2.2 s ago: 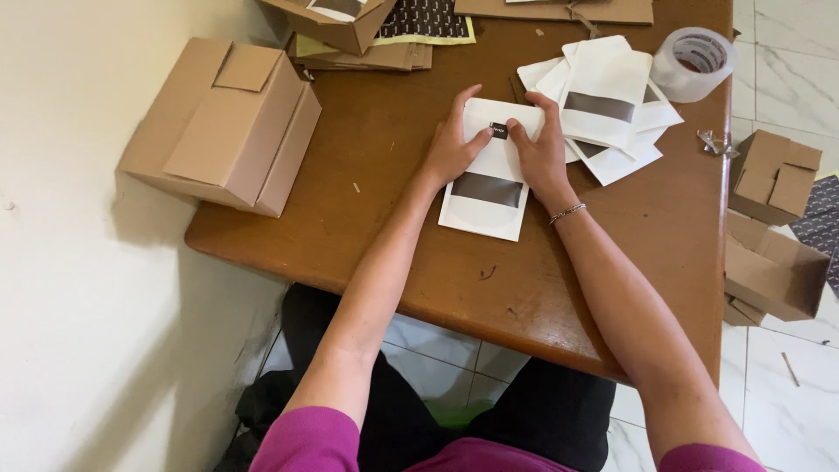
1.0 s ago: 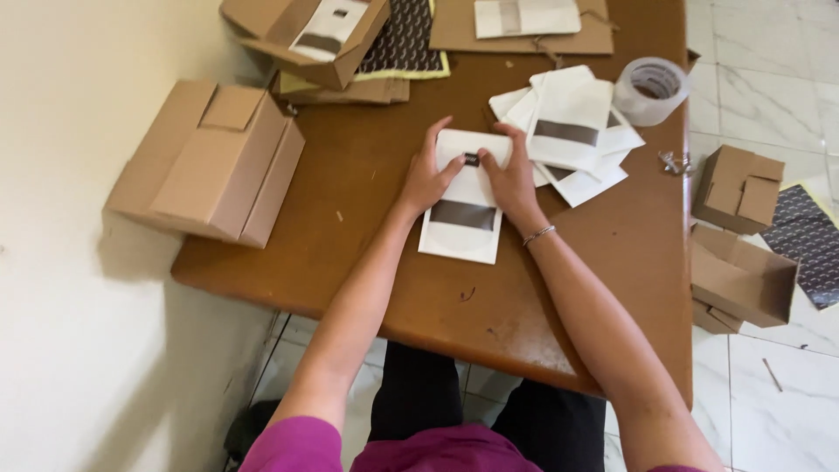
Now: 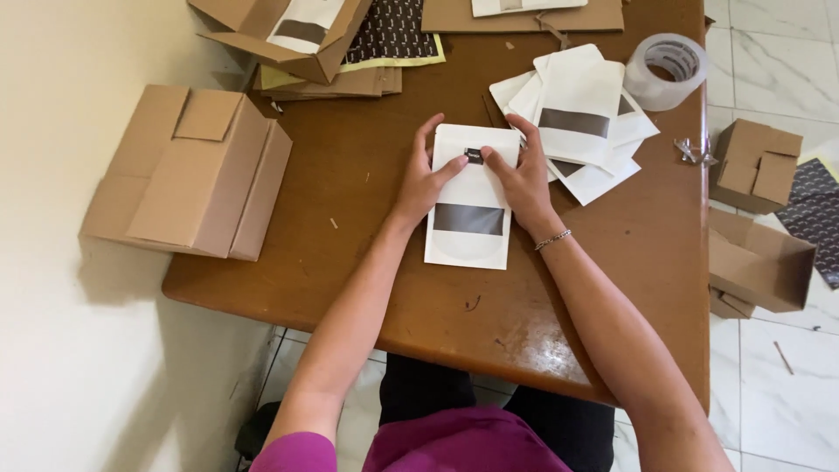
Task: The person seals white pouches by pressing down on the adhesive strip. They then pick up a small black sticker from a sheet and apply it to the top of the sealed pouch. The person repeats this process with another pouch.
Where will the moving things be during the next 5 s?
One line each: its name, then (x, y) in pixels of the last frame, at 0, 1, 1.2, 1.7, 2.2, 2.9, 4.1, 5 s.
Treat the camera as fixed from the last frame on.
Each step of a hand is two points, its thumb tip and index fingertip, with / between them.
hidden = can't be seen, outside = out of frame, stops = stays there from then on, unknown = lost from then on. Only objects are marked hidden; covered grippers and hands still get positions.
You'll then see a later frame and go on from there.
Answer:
left hand: (470, 159)/(444, 117) (487, 138)/(476, 151) (485, 145)/(476, 147) (476, 157)/(469, 120) (479, 160)/(472, 122) (476, 160)/(466, 126) (481, 155)/(467, 121) (481, 162)/(470, 121)
right hand: (492, 148)/(519, 112) (484, 145)/(503, 122) (493, 141)/(503, 124) (482, 148)/(503, 121) (484, 144)/(499, 127) (491, 142)/(499, 136) (483, 143)/(496, 140) (485, 155)/(500, 132)

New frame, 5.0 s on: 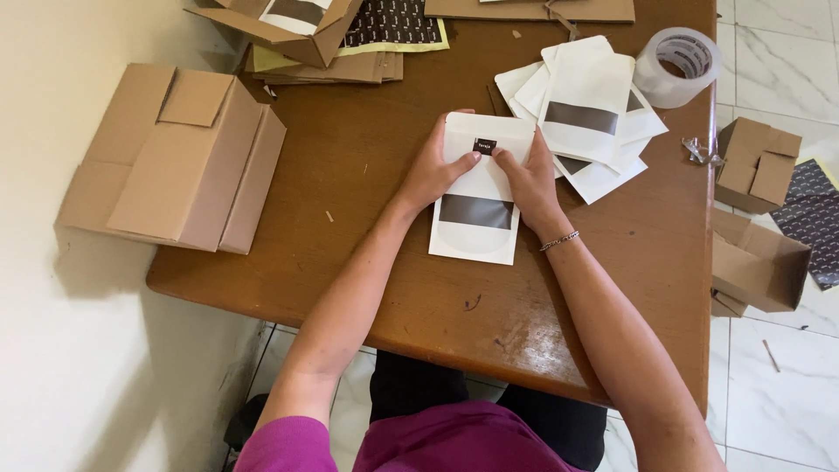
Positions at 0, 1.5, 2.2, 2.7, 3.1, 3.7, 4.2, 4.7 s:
left hand: (486, 157)/(475, 113) (483, 152)/(469, 112) (483, 144)/(469, 109) (476, 154)/(470, 112) (472, 146)/(469, 112) (476, 142)/(467, 116) (469, 131)/(463, 115) (480, 152)/(466, 117)

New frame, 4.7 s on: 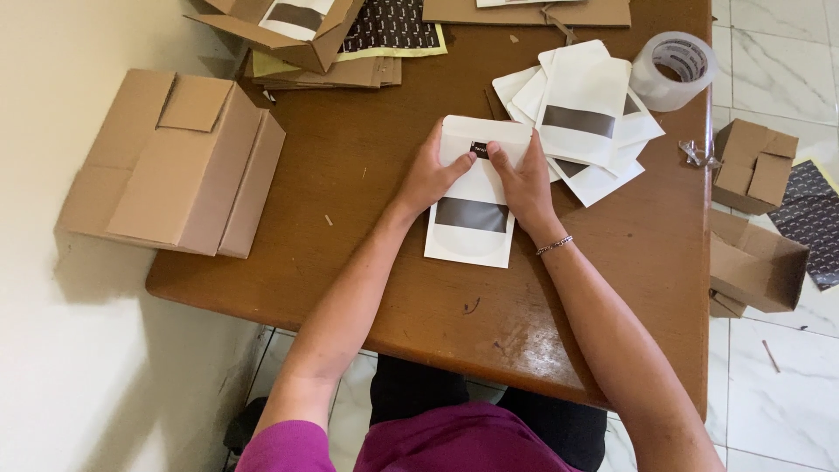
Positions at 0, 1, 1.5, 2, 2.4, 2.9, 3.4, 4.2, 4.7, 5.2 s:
left hand: (478, 156)/(464, 121) (475, 152)/(463, 118) (480, 152)/(467, 118) (485, 159)/(470, 119) (471, 139)/(464, 123) (477, 156)/(467, 120) (474, 151)/(466, 120) (477, 140)/(464, 126) (489, 146)/(466, 141) (486, 149)/(474, 127)
right hand: (484, 139)/(504, 132) (498, 133)/(502, 133) (483, 143)/(507, 138) (478, 143)/(507, 134) (490, 137)/(506, 137) (483, 153)/(509, 124) (484, 148)/(508, 125) (474, 152)/(506, 124) (468, 160)/(510, 116) (467, 157)/(513, 108)

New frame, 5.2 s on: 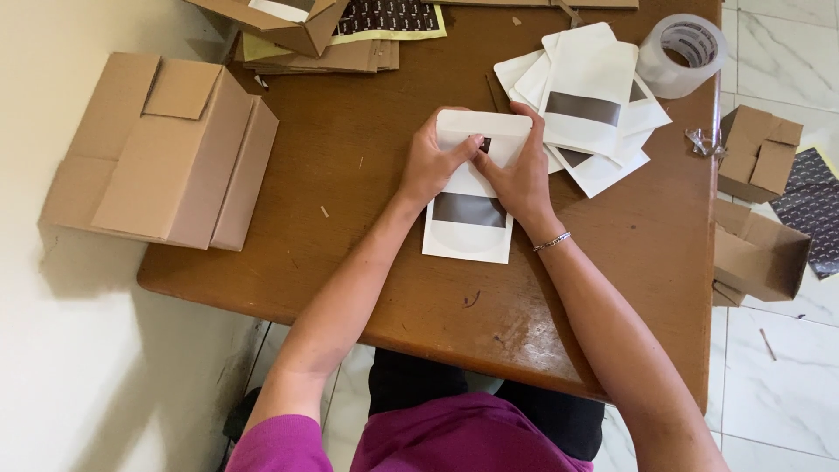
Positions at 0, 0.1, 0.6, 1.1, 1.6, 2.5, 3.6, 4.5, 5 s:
left hand: (489, 138)/(476, 114) (484, 137)/(476, 112) (473, 151)/(475, 113) (484, 154)/(477, 118) (486, 143)/(473, 114) (479, 133)/(466, 114) (483, 138)/(472, 117) (477, 137)/(470, 106) (483, 134)/(470, 114)
right hand: (468, 146)/(516, 95) (469, 145)/(516, 96) (490, 140)/(515, 114) (488, 132)/(514, 123) (485, 143)/(511, 125) (484, 144)/(508, 132) (488, 132)/(516, 121) (477, 144)/(518, 116) (474, 149)/(510, 111)

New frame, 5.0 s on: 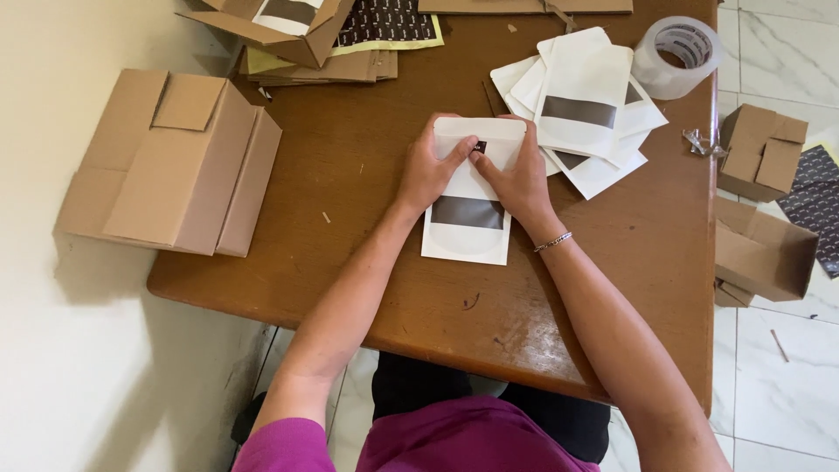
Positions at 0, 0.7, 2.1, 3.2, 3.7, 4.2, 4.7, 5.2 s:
white window pouch with black sticker: (471, 190) (470, 189) (474, 192) (472, 190) (476, 188) (482, 188) (476, 186) (425, 131)
left hand: (478, 139)/(465, 120) (463, 126)/(461, 123) (482, 159)/(469, 117) (474, 141)/(465, 120) (476, 156)/(470, 119) (486, 157)/(474, 115) (474, 140)/(461, 110) (405, 104)/(394, 99)
right hand: (470, 154)/(504, 116) (480, 133)/(513, 122) (475, 138)/(505, 137) (471, 152)/(504, 116) (481, 142)/(518, 123) (486, 138)/(516, 127) (477, 152)/(508, 113) (474, 159)/(475, 150)

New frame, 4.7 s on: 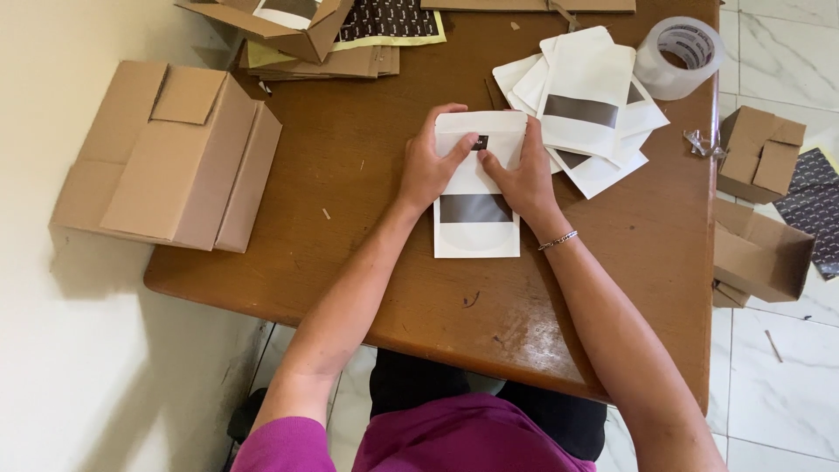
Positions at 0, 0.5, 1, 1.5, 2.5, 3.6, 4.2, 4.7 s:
white window pouch with black sticker: (477, 185) (430, 129) (492, 47) outside outside outside outside outside
left hand: (477, 139)/(464, 108) (409, 101)/(397, 97) (454, 118)/(443, 109) outside outside outside outside unknown
right hand: (479, 151)/(511, 113) (476, 158)/(478, 149) (532, 126)/(507, 120) (502, 136)/(485, 140) (492, 141)/(483, 140) (480, 143)/(473, 148) (479, 145)/(473, 148) (483, 150)/(476, 148)

